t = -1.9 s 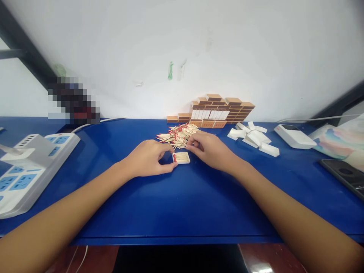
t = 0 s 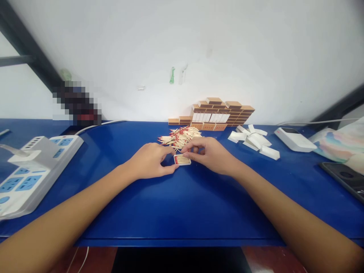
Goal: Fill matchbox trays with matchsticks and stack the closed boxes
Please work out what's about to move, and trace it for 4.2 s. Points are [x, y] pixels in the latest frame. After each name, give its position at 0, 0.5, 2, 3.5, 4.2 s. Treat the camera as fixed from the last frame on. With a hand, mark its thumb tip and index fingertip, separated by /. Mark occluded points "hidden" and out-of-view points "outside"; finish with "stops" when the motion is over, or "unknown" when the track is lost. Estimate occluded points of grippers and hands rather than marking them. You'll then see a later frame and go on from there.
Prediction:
white matchbox tray with matches: [183, 160] [183, 160] [182, 159] [185, 171] [179, 160]
left hand: [176, 166]/[174, 160] [177, 166]/[175, 160] [176, 165]/[174, 159] [177, 176]/[176, 170] [172, 167]/[170, 161]
right hand: [185, 154]/[183, 155] [186, 156]/[185, 157] [186, 159]/[190, 163] [178, 147]/[177, 149] [185, 146]/[187, 148]

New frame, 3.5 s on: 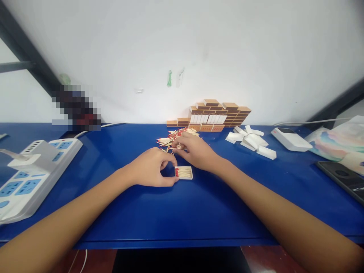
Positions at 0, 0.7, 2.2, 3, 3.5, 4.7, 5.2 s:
white matchbox tray with matches: [184, 173] [178, 162] stops
left hand: [176, 178]/[175, 172] [171, 169]/[169, 162] [172, 164]/[170, 158] [173, 167]/[173, 160] stops
right hand: [177, 149]/[176, 150] [183, 148]/[186, 150] [185, 151]/[184, 154] [190, 151]/[192, 153] [185, 155]/[187, 158] [181, 157]/[180, 159] [182, 157]/[181, 160]

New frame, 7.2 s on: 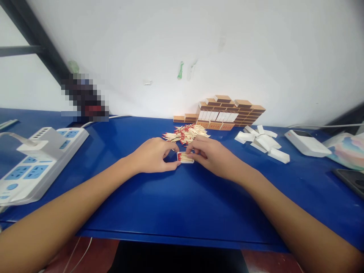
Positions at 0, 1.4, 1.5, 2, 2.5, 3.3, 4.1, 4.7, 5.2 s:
right hand: [191, 154]/[188, 156] [197, 149]/[200, 151] [196, 149]/[198, 152] [191, 152]/[194, 156] [198, 148]/[202, 151] [191, 153]/[192, 156] [197, 147]/[190, 150] [202, 144]/[205, 146] [197, 149]/[197, 152]

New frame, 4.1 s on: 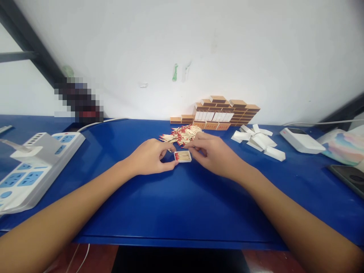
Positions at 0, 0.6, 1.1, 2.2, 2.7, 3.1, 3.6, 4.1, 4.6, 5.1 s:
right hand: [193, 148]/[187, 152] [199, 145]/[202, 146] [194, 150]/[194, 153] [188, 154]/[185, 158] [188, 156]/[184, 159] [187, 157]/[186, 160] [187, 156]/[187, 158] [188, 156]/[186, 159] [186, 161]/[180, 163] [188, 158]/[184, 163]

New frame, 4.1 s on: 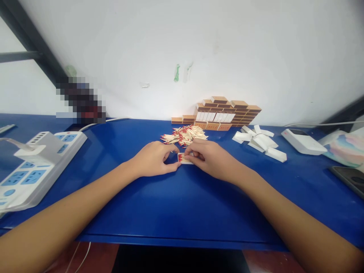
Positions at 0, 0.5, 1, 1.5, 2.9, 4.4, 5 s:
white matchbox tray with matches: [185, 159] [184, 158] [184, 157] [183, 153] [186, 158] [196, 144] [196, 137]
brown matchbox sleeve: [239, 103] [239, 103] [239, 103] [239, 103] [181, 139] [177, 144] [180, 140]
left hand: [178, 164]/[178, 157] [179, 164]/[178, 158] [178, 163]/[178, 157] [177, 159]/[176, 154] [177, 148]/[176, 130] [169, 151]/[174, 139] [173, 146]/[174, 139]
right hand: [189, 156]/[188, 159] [187, 161]/[181, 163] [189, 158]/[185, 163] [214, 130]/[214, 136] [185, 139]/[193, 147] [200, 149]/[193, 139] [197, 139]/[195, 132]

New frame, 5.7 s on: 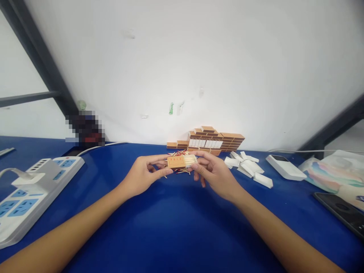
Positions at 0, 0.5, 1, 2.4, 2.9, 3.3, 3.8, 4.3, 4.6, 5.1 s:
brown matchbox sleeve: [176, 162] [178, 165] [173, 140] stops
empty white matchbox tray: hidden hidden hidden hidden [176, 188] [175, 188] [175, 187] [175, 187] [176, 182] [177, 181]
left hand: [173, 170]/[173, 156] [175, 173]/[173, 157] [173, 144]/[173, 140] [152, 152]/[151, 152] [174, 186]/[163, 175] [178, 204]/[169, 184] [177, 201]/[166, 183] [175, 196]/[168, 183] [177, 191]/[169, 181] [177, 188]/[169, 181]
right hand: [191, 163]/[189, 155] [180, 176]/[179, 154] [192, 165]/[188, 162] [224, 157]/[224, 160] [190, 160]/[194, 166] [182, 158]/[187, 161] [178, 158]/[186, 162] [185, 156]/[189, 159] [189, 159]/[193, 162] [180, 178]/[182, 181]

